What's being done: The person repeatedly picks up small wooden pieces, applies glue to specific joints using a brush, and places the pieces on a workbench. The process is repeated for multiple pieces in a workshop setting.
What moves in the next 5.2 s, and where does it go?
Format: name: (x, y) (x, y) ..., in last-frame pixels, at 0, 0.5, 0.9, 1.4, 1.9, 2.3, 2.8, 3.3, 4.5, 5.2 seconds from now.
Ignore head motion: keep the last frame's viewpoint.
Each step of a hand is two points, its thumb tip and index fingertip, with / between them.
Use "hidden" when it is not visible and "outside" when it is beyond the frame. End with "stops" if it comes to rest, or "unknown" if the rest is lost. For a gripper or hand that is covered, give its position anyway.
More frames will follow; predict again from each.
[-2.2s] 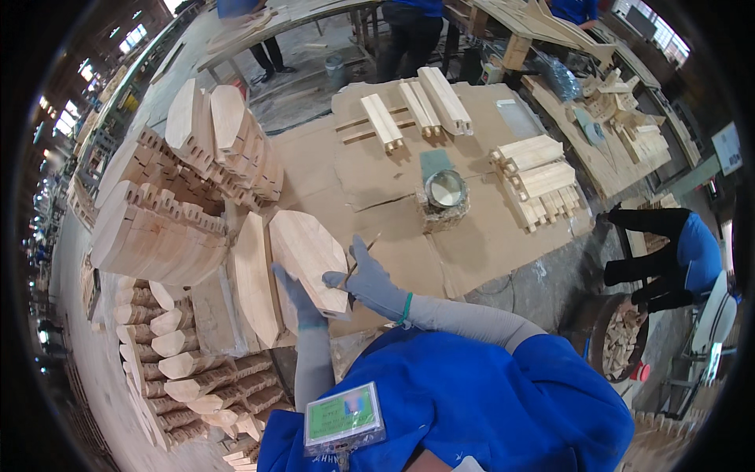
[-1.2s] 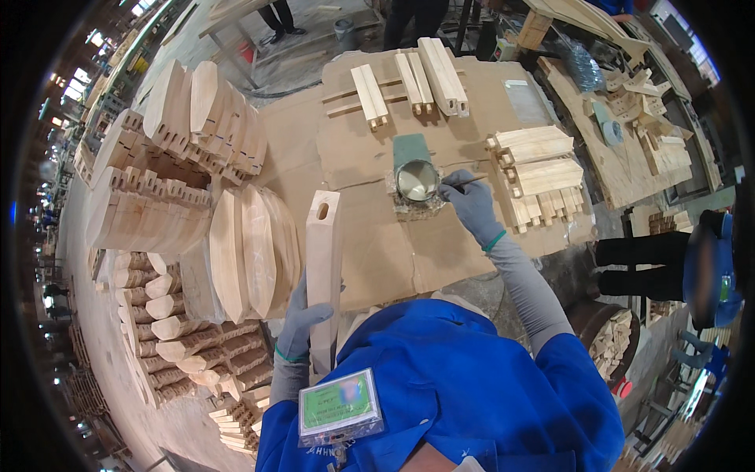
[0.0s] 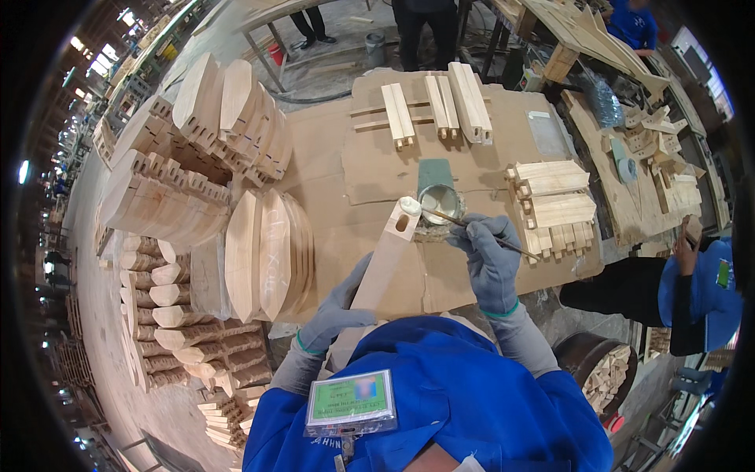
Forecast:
tapered wooden piece with mortise slots: (377, 276) (375, 277) (378, 277) (371, 282) (372, 282) (374, 279) (339, 269) (325, 255) (382, 238) (380, 237)
thin glue brush: (470, 229) (468, 245) (468, 227) (483, 192) (462, 175) (466, 171) (491, 197) (468, 206) (444, 244) (455, 237)
left hand: (373, 320)/(373, 259) (371, 318)/(370, 258) (372, 321)/(370, 258) (369, 323)/(366, 260) (372, 326)/(365, 260) (370, 323)/(362, 261) (327, 261)/(348, 259) (301, 228)/(347, 233) (361, 210)/(392, 207) (361, 207)/(389, 204)
right hand: (478, 229)/(479, 230) (466, 247)/(474, 242) (476, 230)/(478, 228) (491, 176)/(488, 182) (429, 195)/(445, 197) (438, 187)/(452, 186) (477, 198)/(481, 198) (478, 206)/(476, 205) (453, 242)/(455, 241) (470, 225)/(472, 229)

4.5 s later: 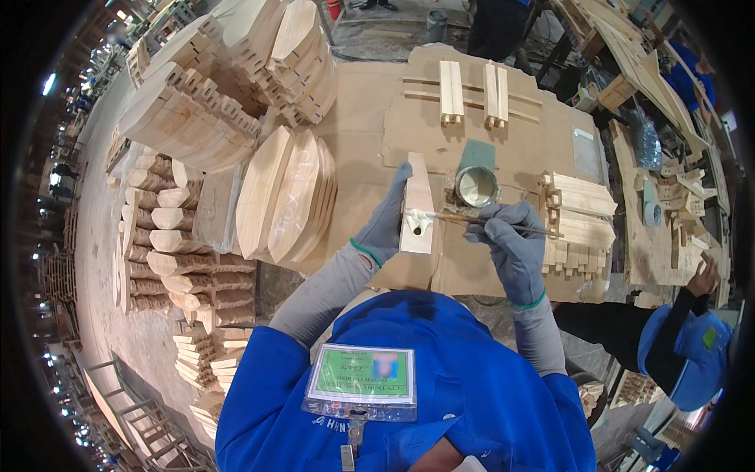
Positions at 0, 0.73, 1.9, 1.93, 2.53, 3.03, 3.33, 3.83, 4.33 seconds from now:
tapered wooden piece with mortise slots: (416, 203) (415, 201) (409, 193) (408, 192) (392, 179) (377, 168) (377, 172) (375, 175) (382, 172)
thin glue brush: (486, 223) (502, 218) (477, 192) (478, 190) (484, 195) (502, 224) (497, 230) (489, 235) (477, 241)
left hand: (405, 169)/(434, 175) (405, 166)/(432, 172) (388, 159)/(417, 163) (387, 158)/(416, 162) (375, 151)/(395, 150) (353, 147)/(374, 146) (352, 150)/(372, 153) (352, 152)/(374, 158) (352, 146)/(376, 146)
right hand: (496, 223)/(498, 223) (519, 210)/(520, 215) (447, 211)/(455, 205) (447, 207)/(455, 202) (459, 202)/(466, 204) (497, 226)/(502, 226) (492, 233)/(493, 225) (484, 237)/(489, 234) (479, 248)/(486, 245)

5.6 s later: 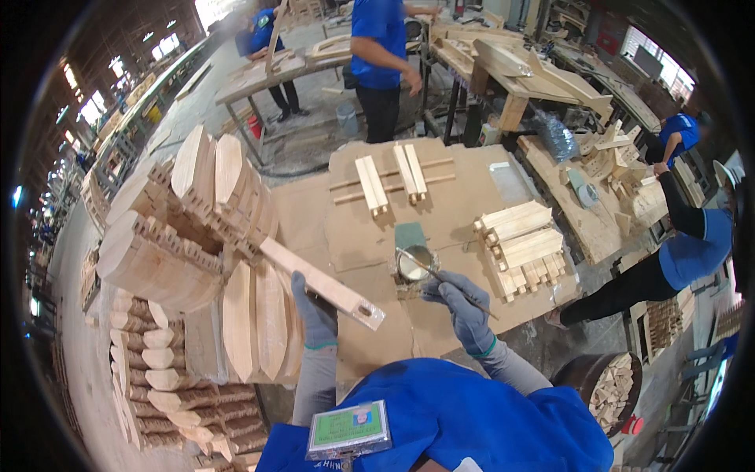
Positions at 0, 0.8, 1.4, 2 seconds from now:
thin glue brush: (447, 283) (454, 275) (441, 275) (427, 283)
right hand: (448, 288)/(438, 275) (453, 279)/(447, 267) (437, 271)/(447, 278) (449, 281)/(444, 279)

